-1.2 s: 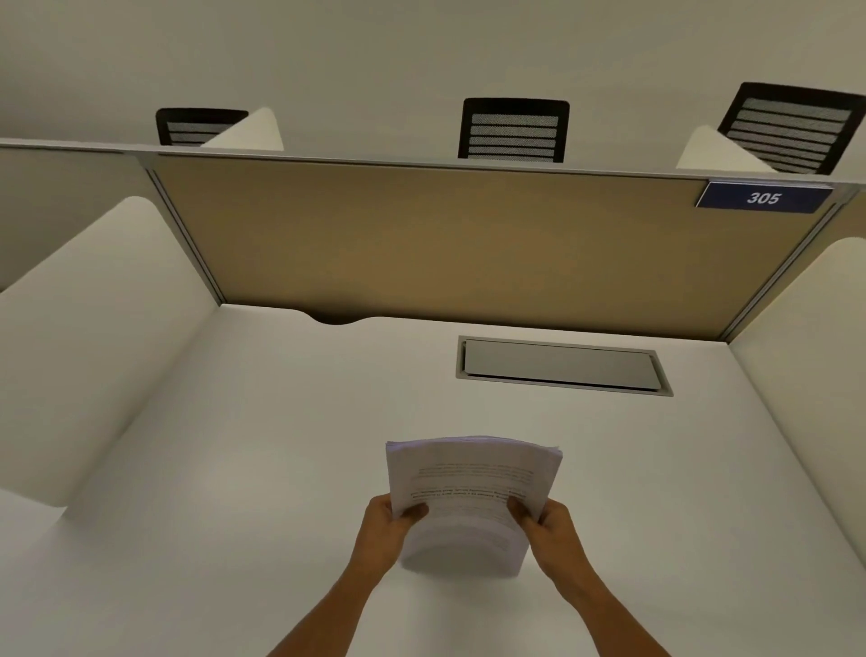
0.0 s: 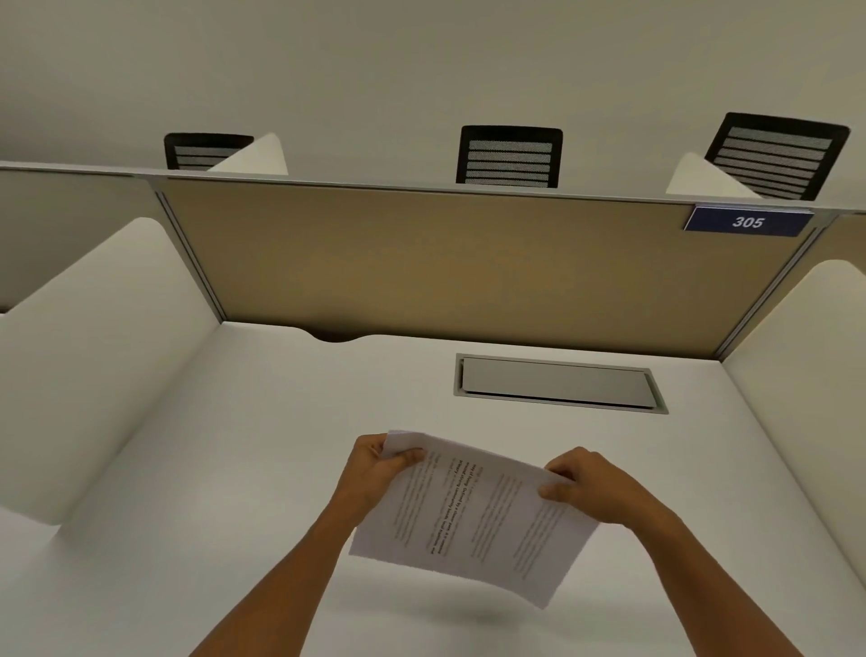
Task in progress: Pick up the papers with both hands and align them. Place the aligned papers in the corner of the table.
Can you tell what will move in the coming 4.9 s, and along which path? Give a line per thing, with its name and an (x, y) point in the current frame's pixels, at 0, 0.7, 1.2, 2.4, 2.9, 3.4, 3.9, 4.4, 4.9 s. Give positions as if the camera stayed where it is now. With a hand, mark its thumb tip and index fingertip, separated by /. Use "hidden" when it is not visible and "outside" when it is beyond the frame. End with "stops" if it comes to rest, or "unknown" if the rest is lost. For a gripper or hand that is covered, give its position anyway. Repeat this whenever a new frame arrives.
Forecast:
stack of printed white papers: (471, 515) (448, 491) (448, 509) (449, 524) (451, 528) (456, 533) (456, 549) (414, 504) (377, 494)
left hand: (425, 449)/(425, 449) (383, 458)/(385, 460) (383, 494)/(385, 488) (382, 530)/(384, 513) (384, 543)/(386, 526) (375, 528)/(358, 497) (389, 544)/(396, 540) (358, 502)/(366, 499) (323, 491)/(332, 486)
right hand: (536, 483)/(536, 498) (524, 492)/(510, 494) (519, 515)/(504, 513) (521, 536)/(512, 527) (520, 546)/(517, 538) (518, 494)/(514, 492) (495, 485)/(489, 486) (487, 436)/(488, 442) (428, 486)/(423, 480)

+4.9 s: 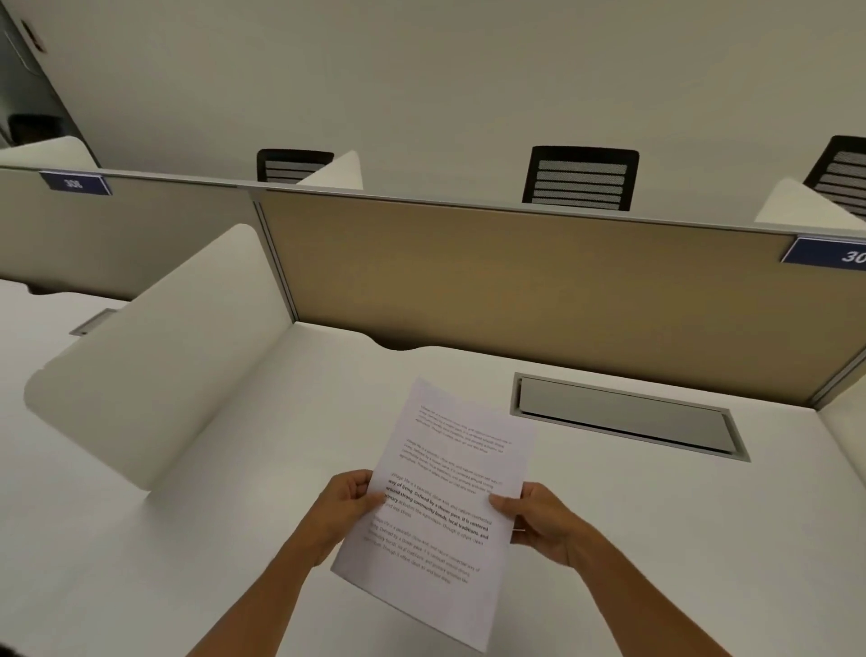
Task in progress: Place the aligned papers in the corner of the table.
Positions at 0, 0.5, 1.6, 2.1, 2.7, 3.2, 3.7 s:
stack of printed white papers: (436, 504) (389, 492) (300, 387) (303, 376) stops
left hand: (386, 494)/(394, 490) (328, 527)/(323, 530) (257, 403)/(251, 401) (259, 395)/(254, 393) (252, 398)/(251, 395) (250, 394)/(251, 398) (257, 389)/(247, 383)
right hand: (487, 503)/(481, 497) (434, 482)/(430, 473) (342, 392)/(340, 394) (339, 375)/(343, 377) (334, 379)/(345, 381) (335, 378)/(346, 380) (338, 382)/(364, 372)

